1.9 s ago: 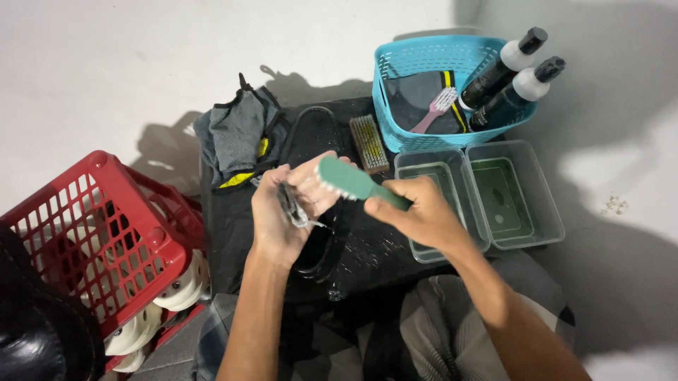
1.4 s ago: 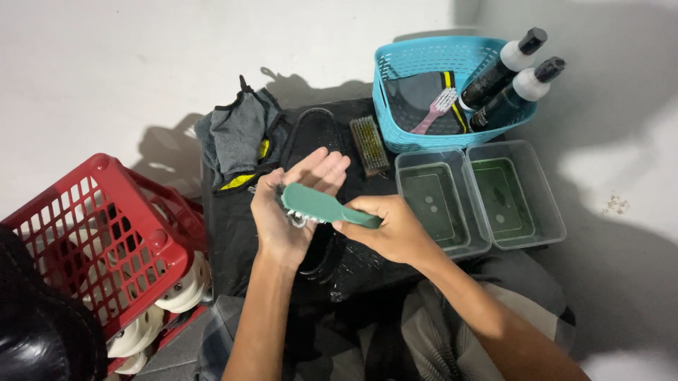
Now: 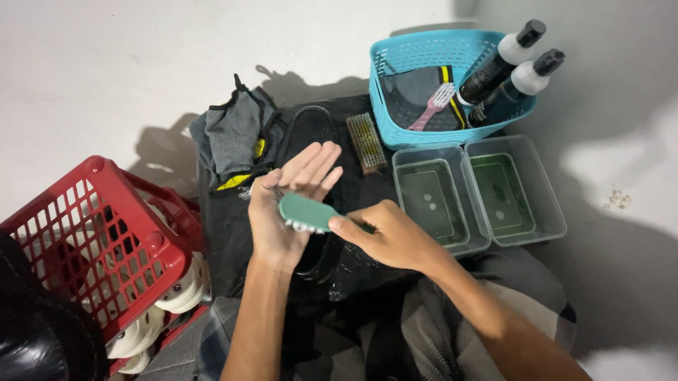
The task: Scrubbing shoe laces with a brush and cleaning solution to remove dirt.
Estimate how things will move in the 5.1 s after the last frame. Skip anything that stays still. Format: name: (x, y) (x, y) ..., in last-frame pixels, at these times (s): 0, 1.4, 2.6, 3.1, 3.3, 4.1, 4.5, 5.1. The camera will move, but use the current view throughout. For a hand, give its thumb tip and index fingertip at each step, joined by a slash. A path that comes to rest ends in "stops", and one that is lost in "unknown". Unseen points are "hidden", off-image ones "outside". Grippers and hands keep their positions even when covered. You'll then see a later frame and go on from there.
green scrub brush: (319, 215) (347, 165) (336, 180) (343, 166) (350, 166) (340, 179) (348, 174) (356, 157)
bundled gray shoelaces: (278, 197) (294, 195) (323, 199) (317, 187) (314, 181) (317, 193) (318, 189) (316, 186)
left hand: (279, 175)/(318, 144) (288, 181)/(323, 172) (323, 207)/(335, 219) (319, 208)/(325, 202) (312, 208)/(320, 199) (317, 216)/(330, 205) (320, 198)/(324, 199) (316, 190)/(309, 208)
right hand: (337, 220)/(365, 249) (362, 180)/(382, 216) (350, 190)/(379, 215) (355, 182)/(380, 208) (361, 184)/(385, 212) (354, 186)/(384, 216) (361, 184)/(391, 214) (368, 174)/(392, 203)

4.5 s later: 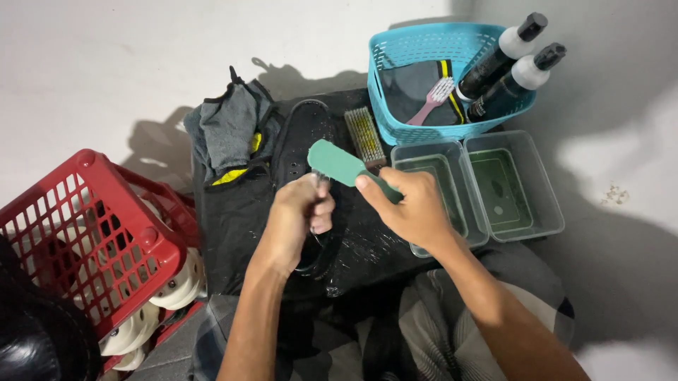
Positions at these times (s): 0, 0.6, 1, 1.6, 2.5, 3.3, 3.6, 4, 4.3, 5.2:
green scrub brush: (347, 167) (356, 150) (364, 145) (351, 167) (350, 179) (367, 149) (352, 175) (332, 207) (339, 200) (333, 227)
bundled gray shoelaces: (317, 182) (316, 179) (320, 181) (319, 184) (320, 193) (323, 182) (296, 200) (283, 181) (286, 186) (283, 193)
left hand: (319, 191)/(323, 192) (315, 184)/(308, 202) (318, 185)/(313, 205) (317, 185)/(310, 203) (316, 187)/(310, 204) (320, 190)/(312, 206) (296, 159)/(298, 194) (293, 165)/(333, 151) (292, 168)/(338, 153) (283, 168)/(329, 150)
right hand: (361, 177)/(392, 208) (369, 167)/(393, 196) (375, 164)/(404, 193) (365, 176)/(393, 205) (367, 188)/(401, 213) (378, 161)/(409, 195) (366, 185)/(393, 216) (348, 214)/(384, 231) (355, 206)/(386, 228) (348, 236)/(389, 243)

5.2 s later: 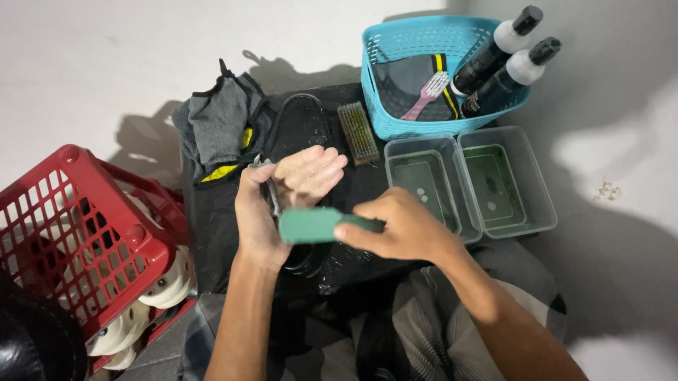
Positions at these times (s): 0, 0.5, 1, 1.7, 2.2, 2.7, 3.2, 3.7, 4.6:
green scrub brush: (322, 225) (317, 191) (317, 188) (328, 174) (345, 153) (303, 200) (312, 193) (330, 175) (330, 174)
bundled gray shoelaces: (271, 192) (265, 169) (267, 169) (290, 185) (287, 184) (287, 215) (267, 178) (267, 171) (289, 173)
left hand: (270, 166)/(318, 147) (272, 155)/(316, 133) (270, 156)/(315, 133) (314, 183)/(327, 178) (310, 169)/(304, 205) (267, 155)/(298, 176) (254, 154)/(275, 180) (288, 158)/(303, 174) (297, 176)/(314, 184)
right hand: (337, 235)/(379, 242) (323, 213)/(336, 220) (323, 212)/(323, 200) (333, 199)/(337, 202) (349, 184)/(351, 201) (321, 212)/(339, 233) (328, 204)/(356, 229) (344, 192)/(368, 220) (343, 190)/(369, 218)

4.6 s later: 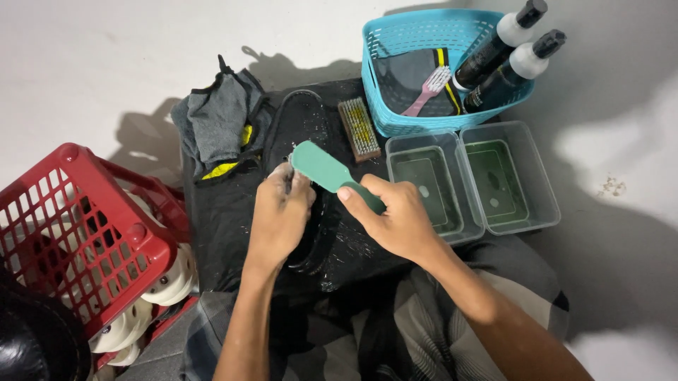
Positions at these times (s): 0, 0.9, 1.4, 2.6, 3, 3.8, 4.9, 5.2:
green scrub brush: (332, 173) (333, 165) (385, 125) (421, 182) (421, 179) (358, 172) (328, 173) (324, 176)
bundled gray shoelaces: (290, 171) (301, 175) (298, 172) (292, 165) (291, 161) (292, 185) stops
left hand: (299, 175)/(315, 183) (297, 181)/(307, 204) (291, 178)/(297, 202) (298, 178)/(312, 168) (308, 165)/(309, 164) (290, 146)/(325, 154) (294, 145)/(309, 161) (292, 146)/(331, 150)
right hand: (345, 189)/(371, 216) (347, 182)/(372, 208) (393, 152)/(400, 183) (439, 203)/(440, 200) (439, 197)/(437, 199) (380, 201)/(393, 199) (353, 181)/(356, 192) (345, 180)/(357, 192)

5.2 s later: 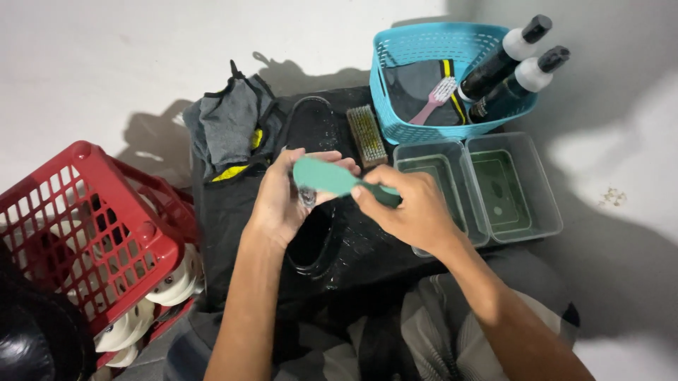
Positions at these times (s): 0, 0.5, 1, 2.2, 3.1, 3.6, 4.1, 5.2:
green scrub brush: (337, 180) (334, 209) (335, 207) (337, 182) (353, 168) (344, 178) (345, 198) (347, 192)
bundled gray shoelaces: (303, 193) (297, 180) (297, 180) (305, 203) (307, 192) (313, 195) (306, 179) (303, 181)
left hand: (305, 149)/(342, 155) (306, 152)/(341, 154) (309, 152)/(343, 155) (309, 151)/(344, 153) (303, 153)/(324, 158) (311, 145)/(343, 155) stops
right hand: (357, 184)/(369, 196) (353, 209)/(376, 217) (360, 196)/(379, 214) (364, 160)/(391, 197) (383, 158)/(401, 193) (361, 169)/(389, 197) (367, 173)/(399, 203) (371, 180)/(395, 203)

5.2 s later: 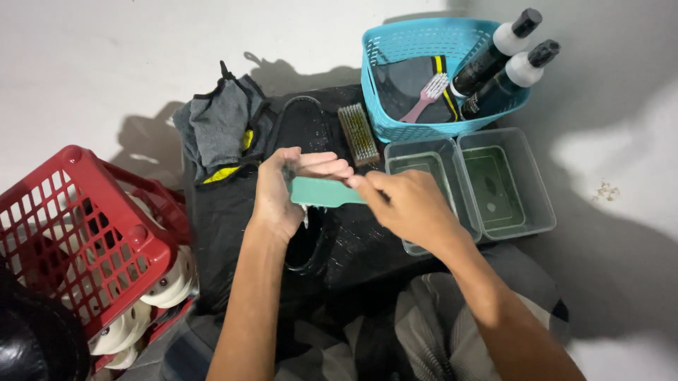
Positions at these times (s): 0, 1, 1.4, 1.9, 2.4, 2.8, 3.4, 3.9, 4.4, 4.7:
green scrub brush: (332, 193) (330, 186) (329, 182) (320, 196) (333, 209) (334, 209) (334, 210) (364, 164) (354, 167) (347, 168)
bundled gray shoelaces: (290, 182) (300, 191) (301, 188) (292, 190) (292, 182) (293, 182) (294, 181) (278, 156) (300, 179) (303, 169)
left hand: (300, 151)/(335, 154) (305, 147)/(340, 153) (309, 146)/(345, 155) (303, 151)/(337, 155) (303, 152)/(338, 156) (305, 150)/(339, 157) (305, 148)/(340, 157) (301, 140)/(309, 169) (298, 169)/(299, 146) (297, 146)/(297, 146)
right hand: (355, 180)/(380, 202) (345, 202)/(362, 215) (349, 194)/(366, 223) (335, 205)/(365, 235) (348, 217)/(391, 239) (353, 216)/(394, 241) (351, 218)/(387, 242) (380, 182)/(411, 221) (370, 185)/(401, 222) (362, 185)/(394, 218)

